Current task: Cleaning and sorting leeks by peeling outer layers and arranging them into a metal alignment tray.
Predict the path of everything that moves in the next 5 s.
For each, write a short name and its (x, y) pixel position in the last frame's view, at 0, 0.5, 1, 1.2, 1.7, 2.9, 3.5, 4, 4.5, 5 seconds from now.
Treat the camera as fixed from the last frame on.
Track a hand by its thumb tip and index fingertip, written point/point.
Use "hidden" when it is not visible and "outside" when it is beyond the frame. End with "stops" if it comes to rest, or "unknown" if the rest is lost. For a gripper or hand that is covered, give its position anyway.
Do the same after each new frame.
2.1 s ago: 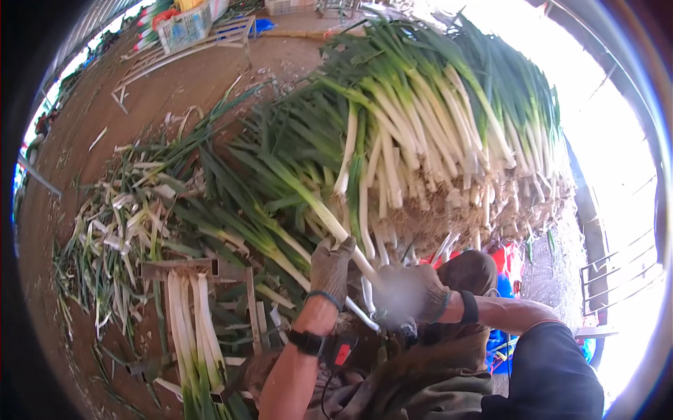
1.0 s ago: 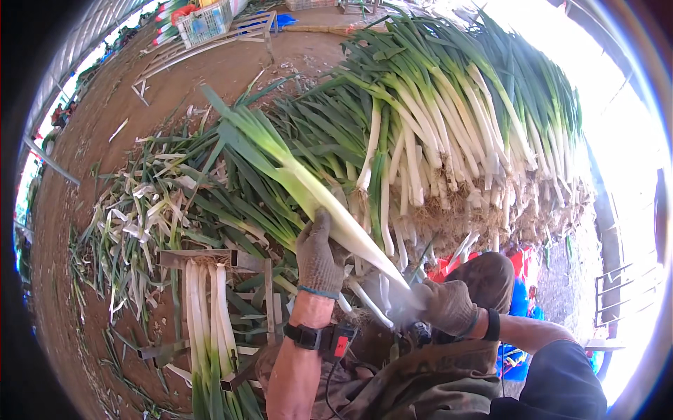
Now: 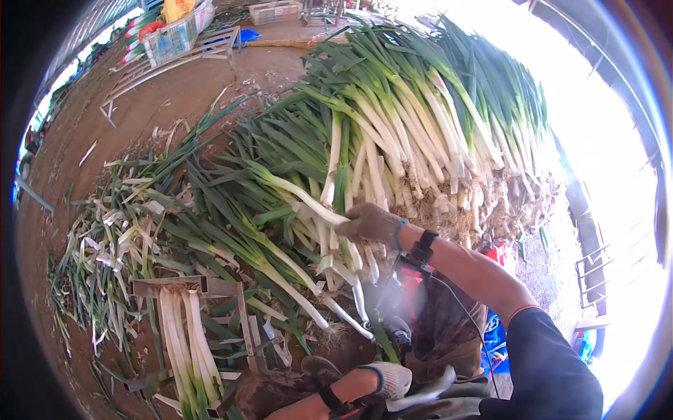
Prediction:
bunch of leeks: (292, 190) (279, 220) (282, 218) (286, 218) (299, 240) (292, 238) (290, 248) (321, 296) (350, 336) (390, 413)
left hand: (403, 395)/(396, 394) (317, 262)/(327, 263) (332, 277)/(332, 275) (338, 277)/(337, 271) (351, 279)/(348, 270) (338, 275)/(338, 273) (345, 298)/(346, 295) (372, 340)/(370, 334) (380, 389)/(376, 376) outside
right hand: (338, 235)/(344, 234) (335, 287)/(340, 280) (408, 159)/(413, 145) (407, 160)/(411, 159) (371, 325)/(361, 299) (450, 158)/(452, 155) (332, 175)/(333, 193) (392, 345)/(391, 343) (391, 418)/(382, 413) outside

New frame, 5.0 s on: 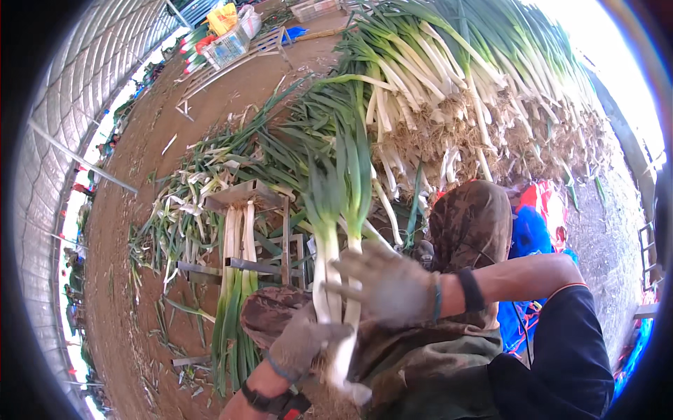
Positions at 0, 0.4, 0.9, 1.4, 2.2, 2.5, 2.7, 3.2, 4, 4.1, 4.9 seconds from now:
bunch of leeks: (334, 247) (239, 226) (353, 158) (355, 150) (391, 169) (396, 163) (398, 167) (417, 180) (445, 167) (443, 161) (162, 298)
left hand: (351, 327)/(352, 316) (186, 282)/(195, 232) (415, 224)/(407, 202) (394, 188)/(375, 172) (407, 189)/(402, 178) (406, 204)/(408, 190) (411, 209)/(410, 199) (409, 221)/(400, 214) (458, 225)/(388, 175) (457, 213)/(389, 168) (168, 325)/(147, 294)
right hand: (359, 312)/(327, 279) (283, 276)/(262, 239) (319, 94)/(283, 76) (335, 162)/(384, 60) (362, 114)/(363, 103) (374, 128)/(362, 118) (383, 130)/(374, 123) (410, 117)/(391, 110) (418, 102)/(396, 78) (417, 91)/(395, 67) (261, 176)/(259, 179)

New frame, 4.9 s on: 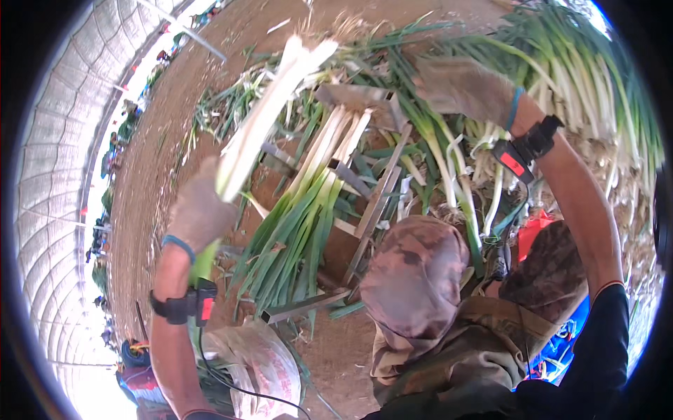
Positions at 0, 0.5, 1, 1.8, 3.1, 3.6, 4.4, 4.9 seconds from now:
bunch of leeks: (233, 173) (345, 176) (358, 181) (346, 197) (349, 179) (352, 181) (352, 187) (357, 188)
left hand: (228, 209)/(216, 162) (354, 206)/(343, 185) (355, 199)/(348, 180) (266, 253)/(273, 242) (356, 220)/(344, 192) (336, 178)/(321, 163) (351, 186)/(334, 168) (344, 179)/(324, 163)
right hand: (431, 92)/(422, 93) (370, 141)/(367, 149) (370, 152)/(372, 156) (355, 166)/(354, 143) (443, 225)/(435, 216) (394, 172)/(388, 157) (361, 157)/(364, 133) (366, 166)/(366, 145)

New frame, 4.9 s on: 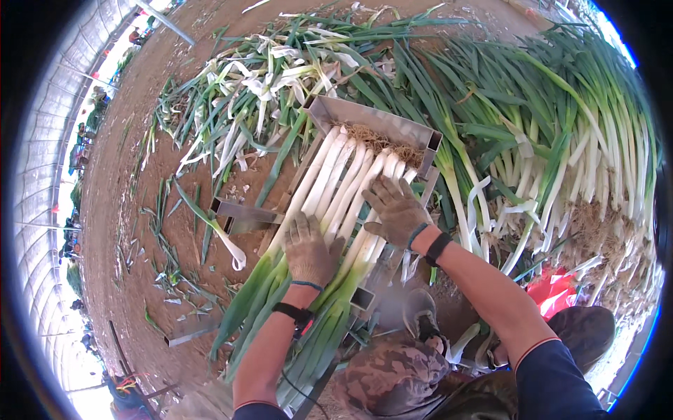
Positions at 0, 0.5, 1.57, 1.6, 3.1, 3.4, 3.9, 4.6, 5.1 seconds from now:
bunch of leeks: (355, 252) (356, 252) hidden hidden (369, 232) stops
bunch of leeks: hidden hidden hidden hidden (541, 158) (558, 151) (574, 166) (559, 161) (541, 152)
left hand: (338, 240)/(309, 215) (341, 242)/(310, 213) (592, 247)/(593, 223) (594, 248)/(599, 227) (553, 195)/(552, 198) (569, 194)/(563, 191) (576, 224)/(573, 217) (561, 203)/(559, 205) (551, 194)/(549, 190)
right hand: (368, 224)/(368, 190) (364, 222)/(364, 188) (607, 203)/(612, 195) (605, 201)/(610, 193) (534, 342)/(541, 320) (619, 215)/(621, 207) (607, 207)/(610, 203) (567, 260)/(554, 253) (606, 169)/(615, 152)

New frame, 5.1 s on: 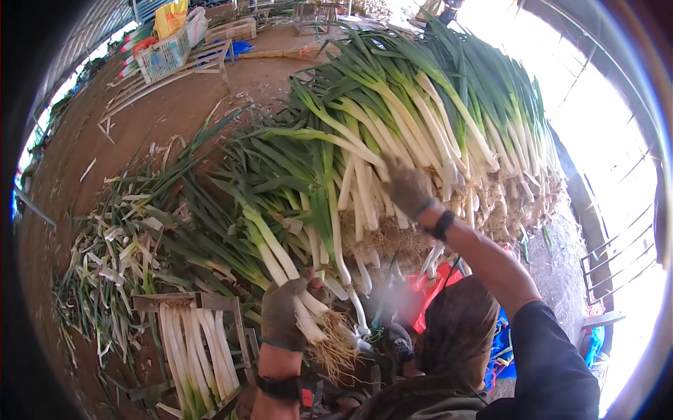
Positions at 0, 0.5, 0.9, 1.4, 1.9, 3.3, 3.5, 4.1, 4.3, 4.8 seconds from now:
bunch of leeks: (273, 255) (272, 254) (274, 256) (283, 260) (334, 272) outside (440, 398) (451, 371) (451, 398) hidden
pair of thin leeks: (339, 134) (333, 149) (316, 198) (295, 201) stops
left hand: (301, 282)/(305, 273) (302, 284)/(307, 277) (303, 288)/(309, 280) (317, 294)/(320, 284) (373, 329)/(367, 317) outside outside (487, 411)/(467, 397) (490, 419)/(487, 401) unknown
right hand: (385, 181)/(386, 155) (372, 193)/(366, 176) (351, 238)/(359, 233) (406, 185)/(417, 187) (384, 351)/(392, 330) unknown

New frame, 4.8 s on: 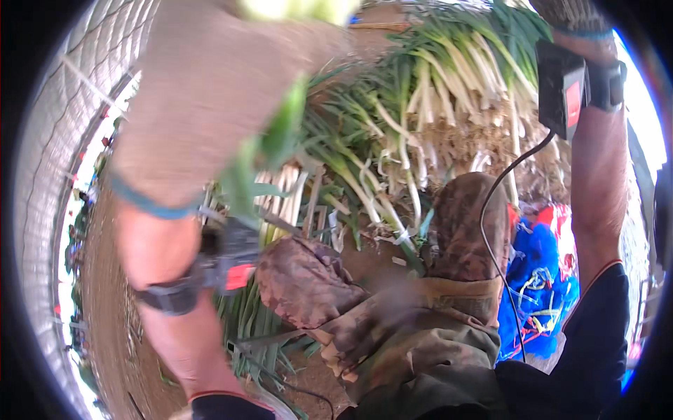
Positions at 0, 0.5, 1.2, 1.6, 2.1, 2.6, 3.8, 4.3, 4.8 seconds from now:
bunch of leeks: (294, 21) (162, 284) (240, 229) (234, 238) (237, 232) stops
left hand: (328, 56)/(305, 44) (167, 300)/(160, 293) (241, 240)/(237, 241) (235, 252)/(225, 251) (227, 247)/(219, 239) (223, 235)/(222, 227) (375, 224)/(375, 228) (363, 225)/(362, 229) (371, 234)/(371, 228)
right hand: outside (304, 162)/(298, 162) (245, 198)/(253, 196) (245, 205)/(252, 199) (322, 190)/(324, 192) (401, 136)/(404, 134) (373, 197)/(375, 187) (374, 209)/(382, 207) (377, 214)/(370, 205)

